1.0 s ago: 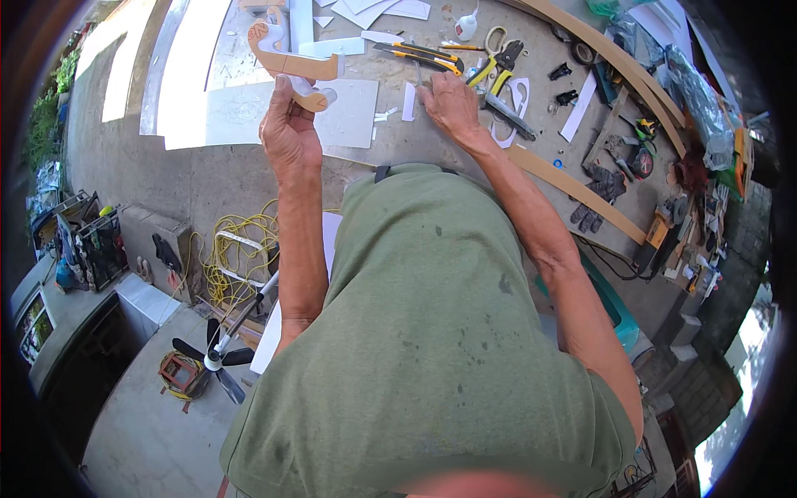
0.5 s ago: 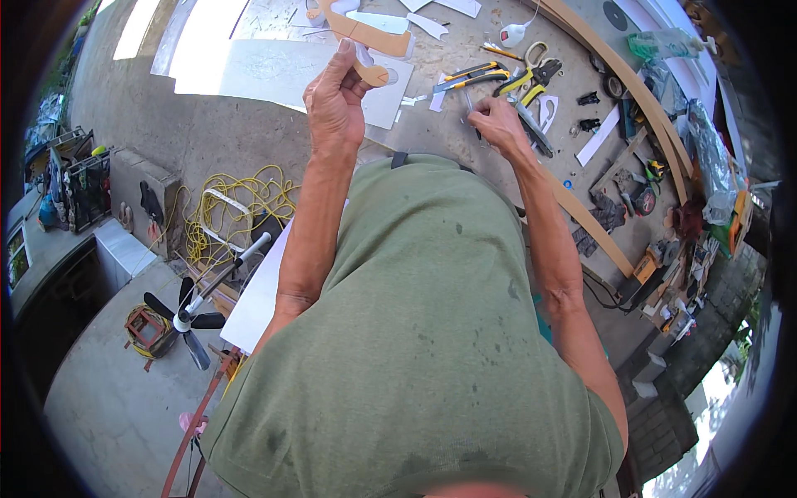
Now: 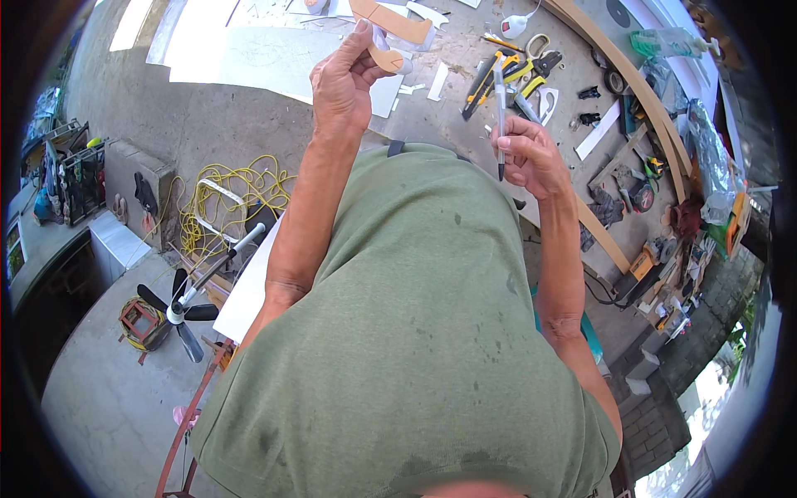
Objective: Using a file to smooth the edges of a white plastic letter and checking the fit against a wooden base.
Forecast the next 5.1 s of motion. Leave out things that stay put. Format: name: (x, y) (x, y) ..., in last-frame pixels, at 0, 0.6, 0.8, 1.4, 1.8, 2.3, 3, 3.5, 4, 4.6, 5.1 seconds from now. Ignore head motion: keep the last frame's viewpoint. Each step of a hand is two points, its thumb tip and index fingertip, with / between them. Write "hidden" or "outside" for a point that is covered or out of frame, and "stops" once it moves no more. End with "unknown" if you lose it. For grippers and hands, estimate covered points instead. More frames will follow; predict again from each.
curved wooden letter base: (384, 22) (416, 33) (421, 34) (429, 36) (432, 38) (430, 42) (430, 42) (430, 43) (431, 49) (430, 48) (442, 64)
white plastic letter: (380, 41) (411, 56) (416, 58) (429, 69) (430, 70) (428, 72) (425, 68) (424, 71) (426, 75) (425, 73) (433, 88)
clear ballpoint pen: (501, 120) (508, 120) (490, 107) (475, 115) (474, 114) (481, 112) (476, 109) (464, 110) (466, 108) (498, 112) (474, 87)
left hand: (358, 31)/(369, 28) (387, 42)/(403, 43) (395, 44)/(408, 45) (407, 53)/(416, 45) (410, 53)/(420, 49) (406, 56)/(418, 50) (403, 48)/(418, 50) (406, 50)/(422, 58) (408, 53)/(424, 62) (405, 57)/(419, 59) (417, 71)/(423, 68)
right hand: (504, 138)/(499, 140) (481, 102)/(476, 87) (462, 97)/(468, 79) (456, 103)/(460, 82) (457, 109)/(458, 79) (460, 106)/(458, 84) (458, 105)/(459, 83) (450, 107)/(450, 78) (451, 104)/(448, 79) (479, 109)/(472, 97) (448, 96)/(471, 68)

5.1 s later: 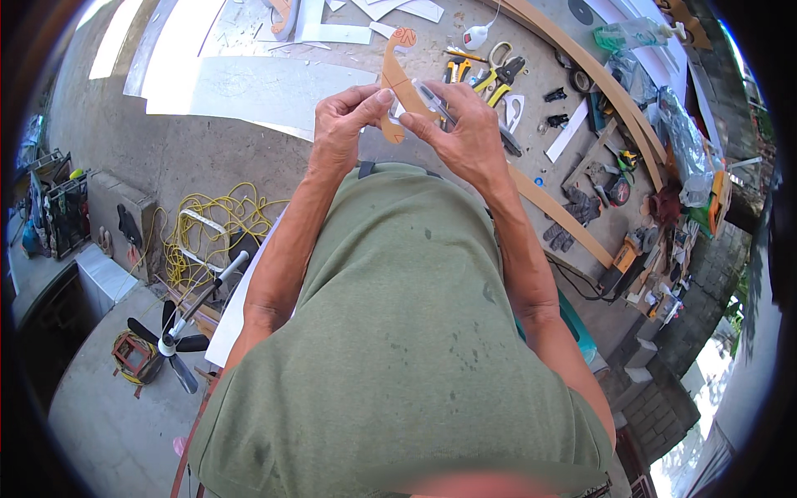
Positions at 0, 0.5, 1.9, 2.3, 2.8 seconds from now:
curved wooden letter base: (402, 85) (417, 75) (443, 141) stops
white plastic letter: (395, 110) (384, 96) (308, 87) stops
clear ballpoint pen: (435, 103) (437, 94) (513, 130) hidden hidden
left hand: (379, 93)/(386, 89) (375, 115)/(379, 101) (320, 117)/(300, 95) (326, 111)/(303, 81) (329, 113)/(304, 82)
right hand: (410, 115)/(431, 85) (423, 101)/(437, 102) (515, 134)/(517, 128) (513, 126)/(512, 125) (476, 114)/(453, 93)

